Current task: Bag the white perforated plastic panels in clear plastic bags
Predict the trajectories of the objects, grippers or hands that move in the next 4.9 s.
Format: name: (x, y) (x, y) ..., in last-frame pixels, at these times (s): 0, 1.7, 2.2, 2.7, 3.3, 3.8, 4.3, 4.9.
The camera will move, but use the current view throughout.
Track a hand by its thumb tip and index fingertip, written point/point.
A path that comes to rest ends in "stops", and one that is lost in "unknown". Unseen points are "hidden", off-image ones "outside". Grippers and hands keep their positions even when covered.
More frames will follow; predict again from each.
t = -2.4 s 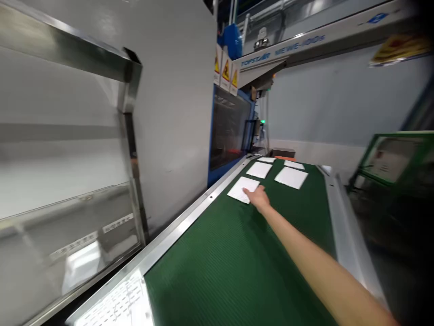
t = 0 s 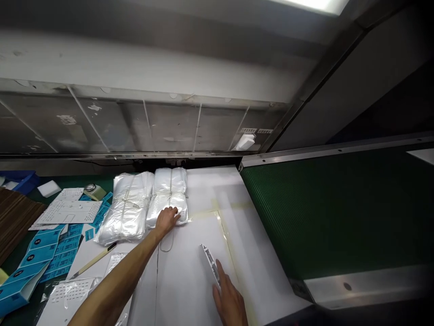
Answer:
white perforated plastic panel: (212, 267) hidden hidden hidden (195, 237) (193, 311) (187, 314) (187, 291)
clear plastic bag: hidden hidden hidden (163, 213) (176, 268) (185, 253) (184, 268) (187, 294)
left hand: (180, 217)/(178, 215) (169, 208)/(169, 207) (167, 205)/(167, 207) (170, 200)/(170, 202) (167, 254)/(172, 255) (166, 247)/(173, 239) (162, 287)/(169, 276) (155, 280)/(167, 273)

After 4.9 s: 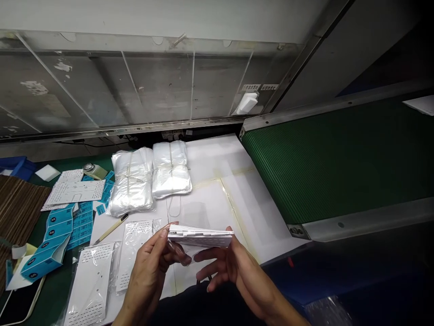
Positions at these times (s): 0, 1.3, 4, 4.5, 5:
white perforated plastic panel: (200, 237) (186, 235) hidden hidden (136, 244)
clear plastic bag: (200, 239) (185, 255) hidden hidden (137, 245)
white perforated plastic panel: hidden hidden outside (400, 152) (260, 198)
left hand: (169, 231)/(179, 226) outside/(170, 308) unknown
right hand: (232, 229)/(201, 239) (189, 233)/(186, 225) outside unknown

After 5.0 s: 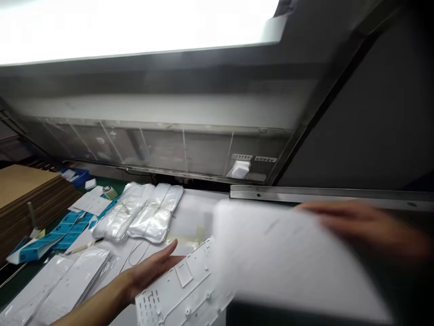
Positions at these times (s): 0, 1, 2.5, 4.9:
white perforated plastic panel: hidden outside (91, 300) hidden
left hand: (179, 239)/(200, 266) (50, 305)/(86, 293) (134, 216)/(137, 219) unknown

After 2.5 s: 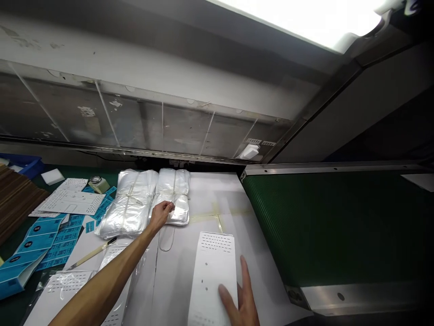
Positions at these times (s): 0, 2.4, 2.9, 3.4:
white perforated plastic panel: (214, 279) hidden hidden (169, 290)
clear plastic bag: (172, 201) hidden hidden (158, 306)

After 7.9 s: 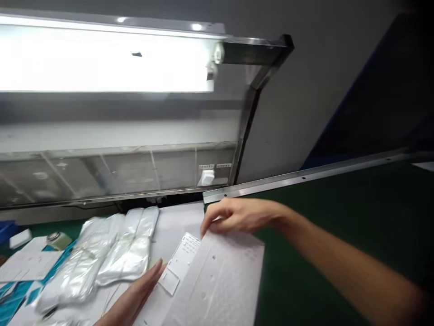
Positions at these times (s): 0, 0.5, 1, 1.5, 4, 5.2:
white perforated plastic panel: (171, 276) (141, 315) outside outside hidden hidden
white perforated plastic panel: (220, 281) outside outside outside outside outside
clear plastic bag: hidden hidden hidden hidden (82, 260) outside
left hand: (155, 261)/(171, 269) outside outside outside (84, 262)/(90, 263) outside
right hand: (217, 228)/(205, 236) outside/(82, 285) outside outside outside/(118, 321) outside

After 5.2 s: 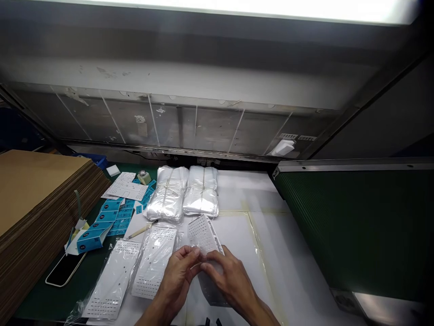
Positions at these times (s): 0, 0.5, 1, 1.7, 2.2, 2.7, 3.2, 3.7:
white perforated plastic panel: (207, 246) (233, 242) (223, 293) (206, 319) (187, 300) (168, 283) (145, 271) (153, 260)
clear plastic bag: (209, 276) (201, 257) (210, 239) (208, 280) (189, 281) (168, 283) (145, 271) (153, 260)
left hand: (198, 249)/(199, 251) (200, 256)/(197, 246) (192, 238)/(200, 235) (187, 285)/(192, 274) unknown
right hand: (207, 261)/(205, 262) (240, 239)/(236, 238) (233, 297)/(230, 298) (228, 308)/(233, 324) unknown

